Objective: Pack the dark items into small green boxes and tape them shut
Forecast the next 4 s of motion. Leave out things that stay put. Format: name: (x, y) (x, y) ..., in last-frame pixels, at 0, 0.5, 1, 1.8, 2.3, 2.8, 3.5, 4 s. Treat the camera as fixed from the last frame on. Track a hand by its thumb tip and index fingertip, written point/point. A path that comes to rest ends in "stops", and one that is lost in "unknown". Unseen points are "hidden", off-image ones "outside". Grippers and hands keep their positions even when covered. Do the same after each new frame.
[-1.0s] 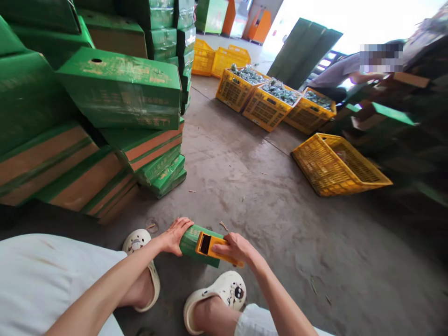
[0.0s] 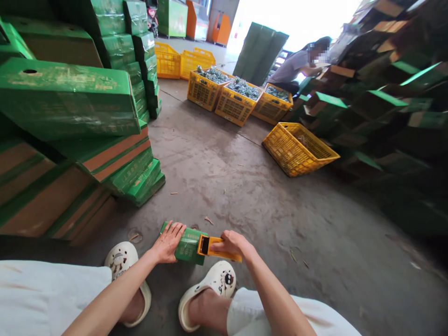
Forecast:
small green box: (183, 243) (180, 242) (169, 245) (174, 251) (173, 253) (174, 248) (186, 246) (186, 246)
left hand: (176, 258)/(186, 227) (187, 263)/(200, 231) (179, 262)/(191, 231) (183, 264)/(200, 235) (186, 264)/(198, 237) (179, 266)/(194, 235) (191, 231)/(193, 239) (176, 232)/(174, 233)
right hand: (210, 248)/(221, 249) (211, 251)/(221, 248) (209, 252)/(218, 249) (222, 256)/(228, 248) unknown

